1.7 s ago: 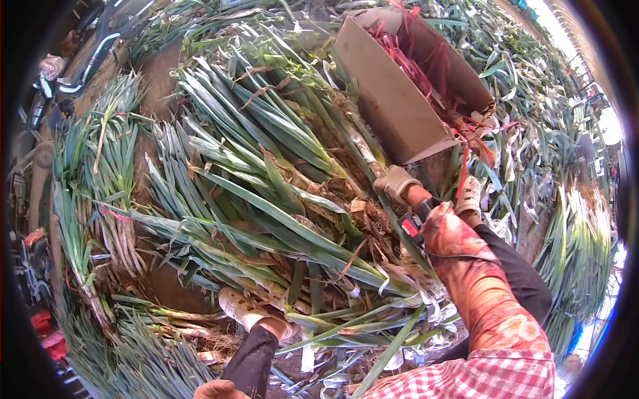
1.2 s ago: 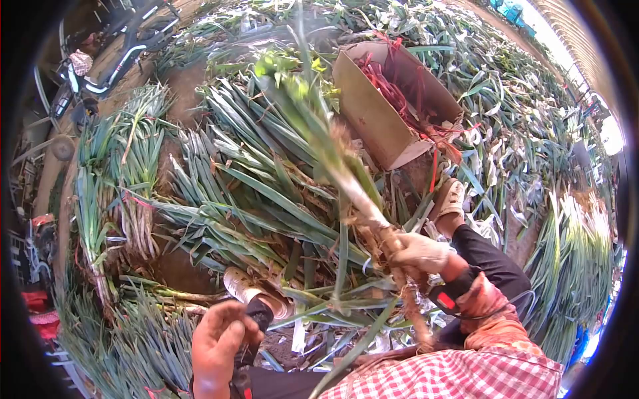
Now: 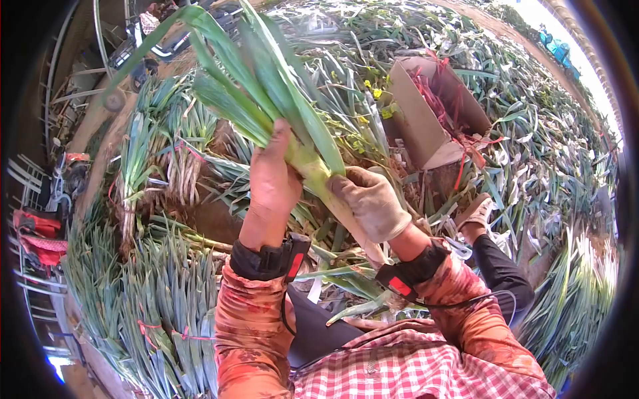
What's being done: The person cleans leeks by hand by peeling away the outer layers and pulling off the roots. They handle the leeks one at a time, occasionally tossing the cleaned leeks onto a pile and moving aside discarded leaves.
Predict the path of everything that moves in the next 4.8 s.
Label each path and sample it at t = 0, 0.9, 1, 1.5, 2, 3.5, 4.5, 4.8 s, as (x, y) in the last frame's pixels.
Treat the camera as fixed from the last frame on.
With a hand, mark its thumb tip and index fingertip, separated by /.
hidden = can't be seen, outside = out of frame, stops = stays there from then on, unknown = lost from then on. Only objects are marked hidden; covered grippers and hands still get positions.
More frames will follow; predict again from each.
leek with long white stalk and bushy roots: (318, 178) (279, 176) (278, 178) (257, 192) (258, 190) (243, 202) (245, 219) (253, 213)
left hand: (275, 120)/(289, 114) (272, 133)/(269, 132) (271, 132)/(270, 134) (201, 132)/(200, 142) (153, 147)/(167, 152) (140, 170)/(173, 143) (151, 179)/(179, 167) (155, 173)/(188, 157)
right hand: (339, 187)/(339, 179) (291, 199)/(294, 176) (290, 199)/(293, 182) (377, 290)/(373, 284) (433, 249)/(443, 226) (438, 248)/(441, 240) (477, 145)/(470, 140) (488, 192)/(483, 195)

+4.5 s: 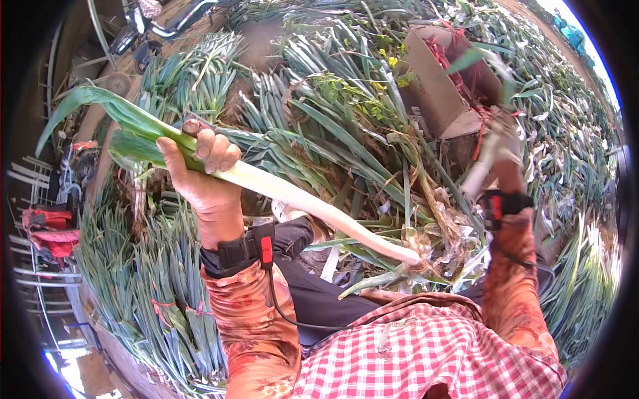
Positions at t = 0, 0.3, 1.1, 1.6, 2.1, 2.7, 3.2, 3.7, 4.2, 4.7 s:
leek with long white stalk and bushy roots: (262, 183) (271, 177) (301, 151) (308, 151) (291, 152) (302, 156) (307, 162) (306, 161) (301, 172) (269, 184)
left hand: (158, 143)/(189, 128) (163, 136)/(200, 116) (207, 103)/(237, 97) (224, 96)/(255, 94) (181, 115)/(209, 104) (190, 108)/(225, 91) (198, 110)/(233, 94) (199, 111)/(233, 93) (178, 135)/(211, 110) (150, 158)/(175, 136)
right hand: (498, 115)/(491, 109) (509, 164)/(504, 167) (361, 216)/(366, 205) (353, 191)/(361, 182) (426, 296)/(427, 286) (378, 202)/(376, 200) (379, 213)/(377, 209) (380, 201)/(376, 201) (419, 180)/(415, 181) (436, 200)/(448, 187)

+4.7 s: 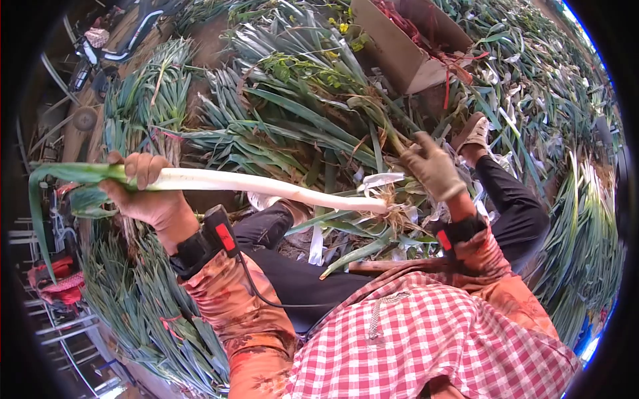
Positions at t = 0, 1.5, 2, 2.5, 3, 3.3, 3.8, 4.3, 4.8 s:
leek with long white stalk and bushy roots: (212, 181) hidden (589, 255) hidden hidden hidden hidden hidden hidden
leek with thick stalk and forked green leaves: (387, 130) (387, 130) (387, 130) (387, 130) (390, 125) (404, 97) (407, 81) (382, 116) (397, 75)

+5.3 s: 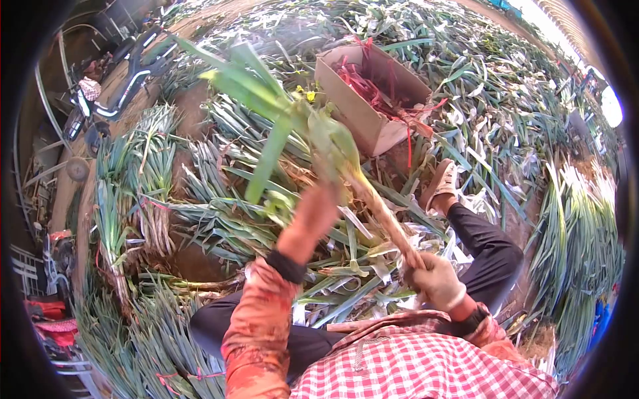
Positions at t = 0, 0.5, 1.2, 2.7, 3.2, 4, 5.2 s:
leek with thick stalk and forked green leaves: (351, 175) (329, 167) (268, 225) (217, 225) (227, 224) (195, 249) (221, 248)
left hand: (333, 203)/(331, 199) (289, 209)/(293, 197) (229, 168)/(248, 166) (172, 175)/(175, 180) (151, 180)/(158, 176) (98, 231)/(104, 205) (153, 193)/(174, 174)
right hand: (409, 275)/(407, 271) (395, 271)/(393, 265) (253, 204)/(255, 197) (294, 284)/(294, 278) (323, 254)/(324, 221) (396, 258)/(398, 255) (243, 239)/(247, 244)

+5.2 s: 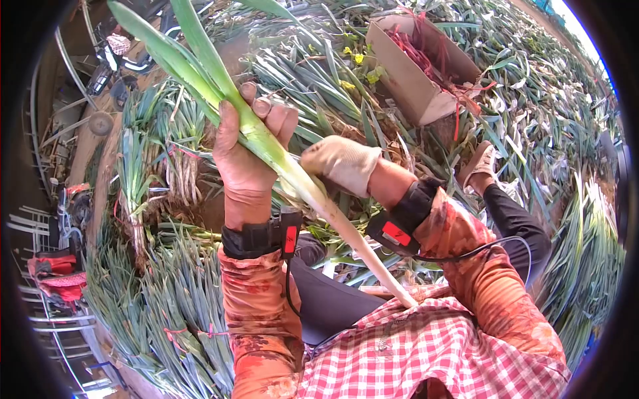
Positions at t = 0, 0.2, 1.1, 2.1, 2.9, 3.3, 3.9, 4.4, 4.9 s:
leek with thick stalk and forked green leaves: (292, 175) (294, 181) (323, 183) (327, 184) (320, 176) (307, 187) (298, 167) stops
left hand: (218, 104)/(247, 87) (215, 106)/(242, 89) (251, 106)/(277, 93) (257, 99)/(283, 85) (285, 95)/(289, 100) (258, 101)/(260, 106) (235, 99)/(239, 105) (199, 118)/(210, 118) (198, 107)/(214, 95)
right hand: (304, 176)/(305, 183) (340, 205)/(345, 205) (377, 220)/(376, 219) (362, 234)/(363, 231) (335, 199)/(342, 193) (404, 249)/(405, 248) (360, 212)/(357, 195) (518, 177)/(509, 174) (435, 184)/(441, 169)

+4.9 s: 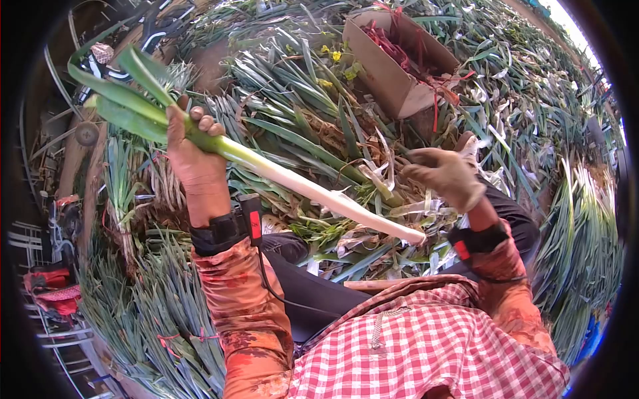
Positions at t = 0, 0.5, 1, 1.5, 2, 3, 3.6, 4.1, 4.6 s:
leek with thick stalk and forked green leaves: (265, 168) (269, 165) (269, 165) (260, 178) (260, 183) (283, 180) (256, 178) (260, 184) (272, 202)
left hand: (169, 112)/(185, 99) (187, 101)/(203, 94) (169, 109)/(190, 96) (148, 131)/(172, 110) (141, 134)/(172, 118) (185, 105)/(215, 104) (134, 132)/(154, 118) (169, 111)/(182, 115) (216, 113)/(216, 122)
right hand: (408, 174)/(415, 158) (323, 196)/(322, 193) (345, 186)/(340, 181) (381, 188)/(384, 177) (344, 237)/(343, 235) (361, 222)/(359, 227) (412, 191)/(424, 170) (338, 248)/(340, 240) (339, 280)/(341, 275)

